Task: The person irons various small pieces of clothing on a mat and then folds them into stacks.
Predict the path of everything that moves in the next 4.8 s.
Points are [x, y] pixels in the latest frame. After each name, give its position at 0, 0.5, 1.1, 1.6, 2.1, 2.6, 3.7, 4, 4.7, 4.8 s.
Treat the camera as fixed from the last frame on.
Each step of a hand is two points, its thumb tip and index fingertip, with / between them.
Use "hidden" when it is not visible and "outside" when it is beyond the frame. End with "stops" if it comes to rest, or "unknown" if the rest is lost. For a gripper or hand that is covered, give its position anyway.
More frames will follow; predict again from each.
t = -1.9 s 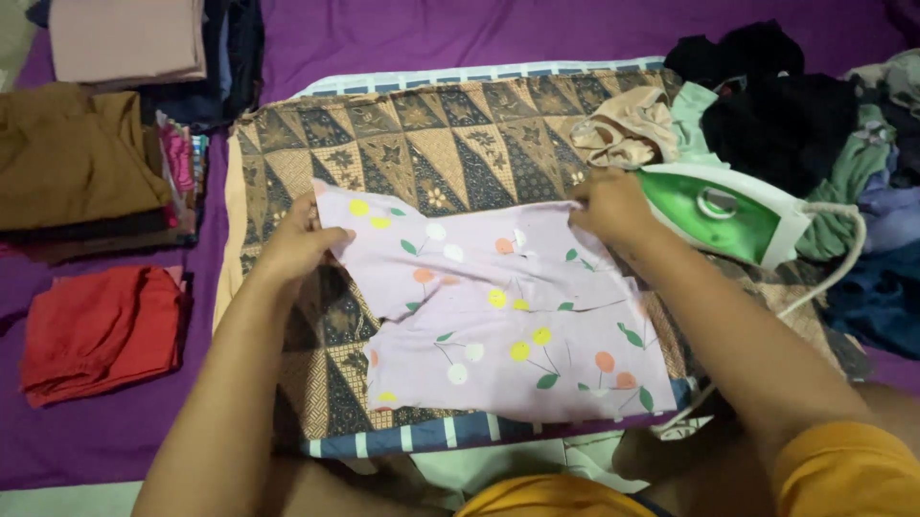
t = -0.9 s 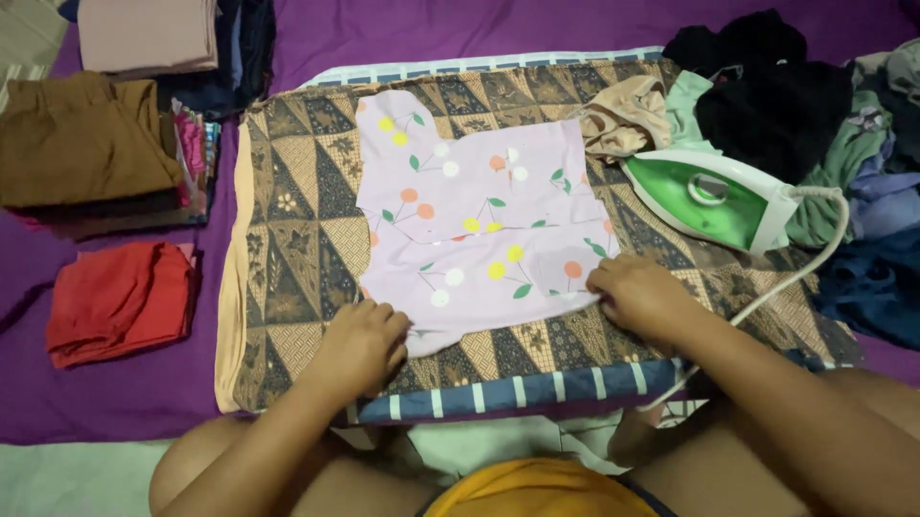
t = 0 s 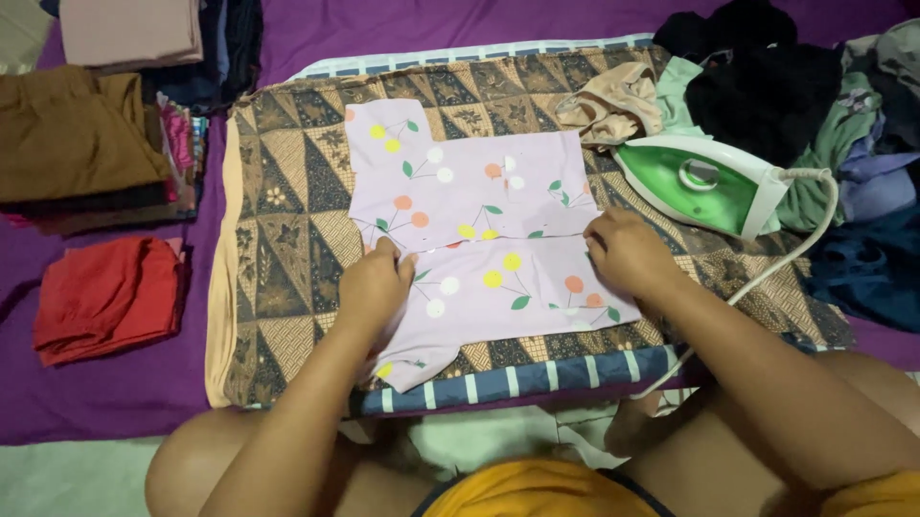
lilac cherry-print shirt: [479, 240] [478, 237] [482, 239] [478, 237] [476, 245] [472, 244] [481, 250] [479, 246] [473, 213] [470, 208]
left hand: [416, 260]/[397, 263] [395, 252]/[385, 260] [395, 253]/[386, 260] [424, 372]/[416, 342] [439, 320]/[425, 322] [453, 294]/[464, 275] [347, 337]/[347, 313] [376, 337]/[385, 307] [369, 243]/[379, 258] [360, 246]/[367, 258]
right hand: [590, 242]/[591, 239] [606, 220]/[606, 215] [603, 218]/[608, 221] [556, 300]/[556, 279] [549, 329]/[557, 319] [501, 303]/[480, 280] [632, 288]/[619, 239] [614, 300]/[596, 263] [591, 244]/[592, 232] [595, 238]/[597, 231]

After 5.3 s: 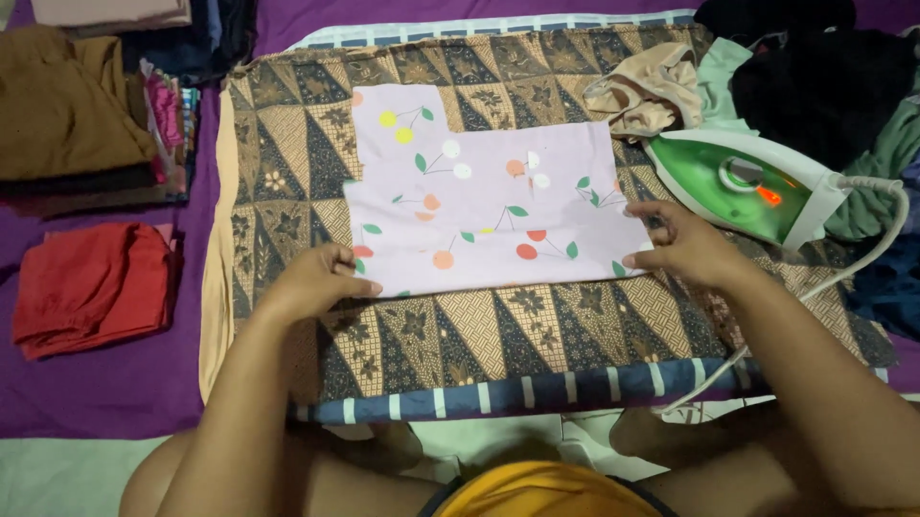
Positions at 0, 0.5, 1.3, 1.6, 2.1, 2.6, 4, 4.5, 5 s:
green and white iron: [745, 187] [728, 179] [391, 296] [411, 284] [666, 254] [387, 210] [764, 194] stops
left hand: [370, 295]/[357, 272] [375, 296]/[342, 294] [273, 207]/[267, 212] [295, 208]/[304, 206] [423, 328]/[398, 313] [403, 366]/[394, 308] [353, 202]/[359, 195] [401, 212]/[372, 192] [386, 108]/[372, 110]
right hand: [629, 267]/[630, 211] [680, 190]/[728, 135] [342, 305]/[396, 268] [362, 288]/[414, 256] [634, 248]/[693, 234] [340, 208]/[393, 189] [416, 202]/[431, 198] [415, 217]/[445, 168] [570, 139]/[573, 125]

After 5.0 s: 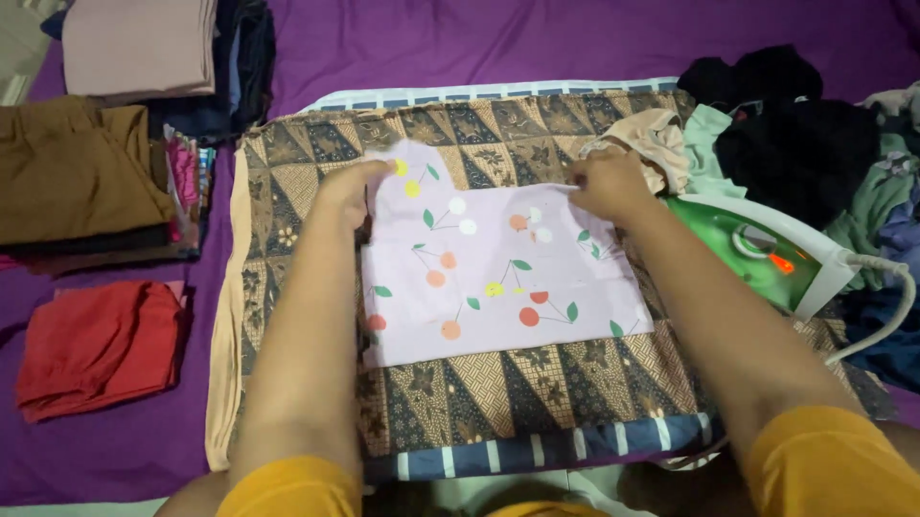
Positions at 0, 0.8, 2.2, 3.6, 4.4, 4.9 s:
lilac cherry-print shirt: [496, 270] [500, 295] [477, 310] [493, 293] [437, 294] [429, 302]
green and white iron: [758, 253] [758, 253] [446, 263] [724, 260] stops
left hand: [398, 170]/[383, 169] [378, 249]/[362, 244] [334, 235]/[326, 227] [458, 323]/[445, 272] [396, 313]/[387, 256] [427, 300]/[396, 237]
right hand: [570, 195]/[573, 181] [558, 273]/[589, 224] [403, 246]/[445, 230] [578, 228]/[597, 233] [474, 254]/[480, 246] [420, 356]/[426, 276]

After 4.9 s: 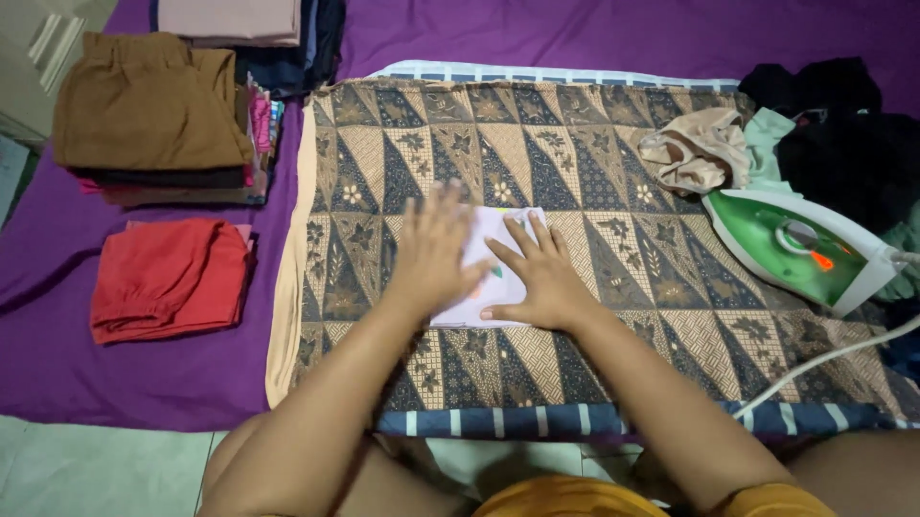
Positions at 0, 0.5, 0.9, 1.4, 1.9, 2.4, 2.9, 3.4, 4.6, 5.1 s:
lilac cherry-print shirt: [492, 269] [495, 266] [483, 268] [483, 268] [483, 268] [483, 268] [489, 270] [569, 279] [630, 309] [630, 309]
green and white iron: [799, 247] [799, 247] [799, 247] [778, 249] [458, 307] [510, 248] [591, 217] [749, 261] [530, 240] [541, 346]
left hand: [497, 264]/[470, 201] [514, 299]/[465, 225] [517, 299]/[446, 222] [421, 226]/[419, 203] [369, 187]/[363, 174] [381, 177]/[371, 171] [515, 343]/[541, 282] [552, 232]/[555, 233] [536, 349]/[528, 349] [511, 298]/[515, 315]
right hand: [480, 318]/[489, 244] [540, 209]/[535, 204] [573, 209]/[584, 189] [743, 208]/[802, 239] [432, 315]/[470, 283] [481, 240]/[529, 229] [555, 194]/[603, 197] [717, 220]/[769, 242] [488, 222]/[533, 217] [516, 344]/[550, 308]

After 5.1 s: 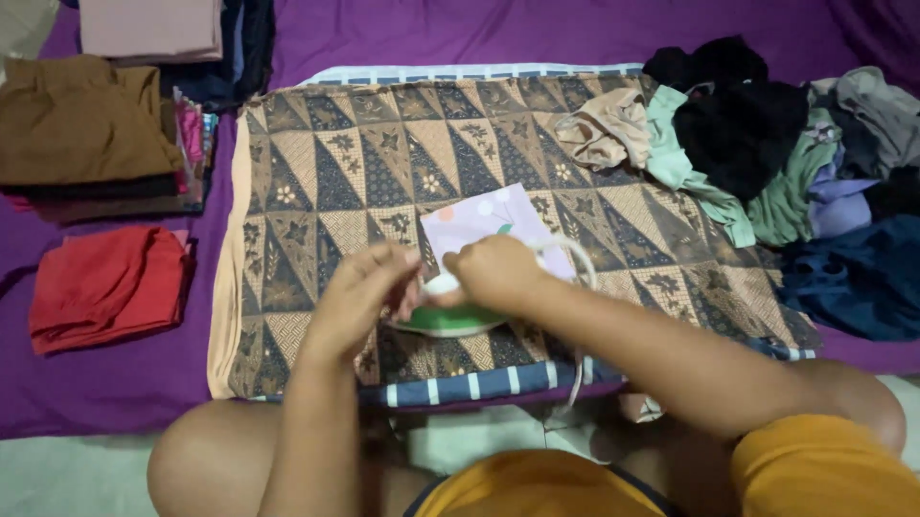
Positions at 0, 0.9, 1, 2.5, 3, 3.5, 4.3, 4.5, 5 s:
lilac cherry-print shirt: [492, 233] [492, 233] [492, 233] [448, 247] [304, 237] [38, 90] [64, 116] [71, 119] [71, 119]
green and white iron: [460, 304] [507, 199] [511, 188] [603, 181] stops
left hand: [411, 255]/[420, 272] [461, 240]/[441, 221] [461, 238]/[440, 221] [482, 236]/[444, 214] [288, 215]/[289, 189] outside [165, 130]/[113, 84] [206, 108]/[152, 55] [539, 167]/[507, 114]
right hand: [434, 304]/[467, 270] [475, 181]/[519, 182] [482, 171]/[525, 170] [515, 234]/[517, 238] [357, 222]/[342, 219] [110, 105]/[112, 58] [244, 170]/[263, 131] [303, 171]/[326, 136] [545, 173]/[562, 126]

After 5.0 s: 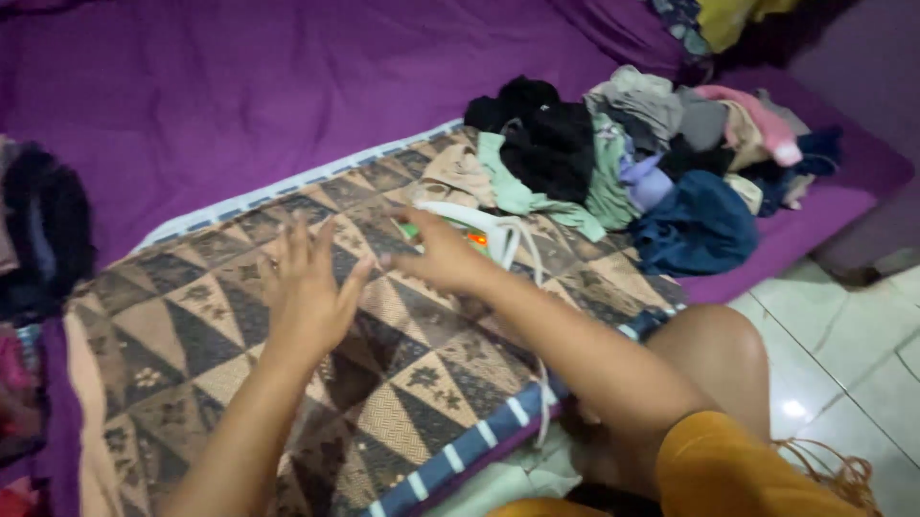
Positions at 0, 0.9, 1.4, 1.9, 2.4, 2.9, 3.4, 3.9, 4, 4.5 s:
sage green shorts: [609, 175] [599, 178] [562, 209] [363, 310] [398, 326] [285, 283] [347, 288] [422, 310] [428, 306] [394, 272]
left hand: [376, 262]/[331, 223] [612, 198]/[582, 143] [546, 160]/[567, 144] [461, 373]/[449, 345] [469, 427]/[463, 362] [208, 243]/[182, 272] [218, 304]/[199, 332] [355, 359]/[385, 293] [392, 359]/[400, 302] [241, 277]/[242, 283]
right hand: [389, 260]/[390, 210] [603, 145]/[590, 142] [667, 147]/[616, 92] [485, 287]/[463, 268] [427, 278]/[391, 265] [398, 274]/[276, 238] [413, 206]/[458, 193] [413, 216]/[416, 246] [416, 217]/[425, 251] [479, 183]/[474, 171]

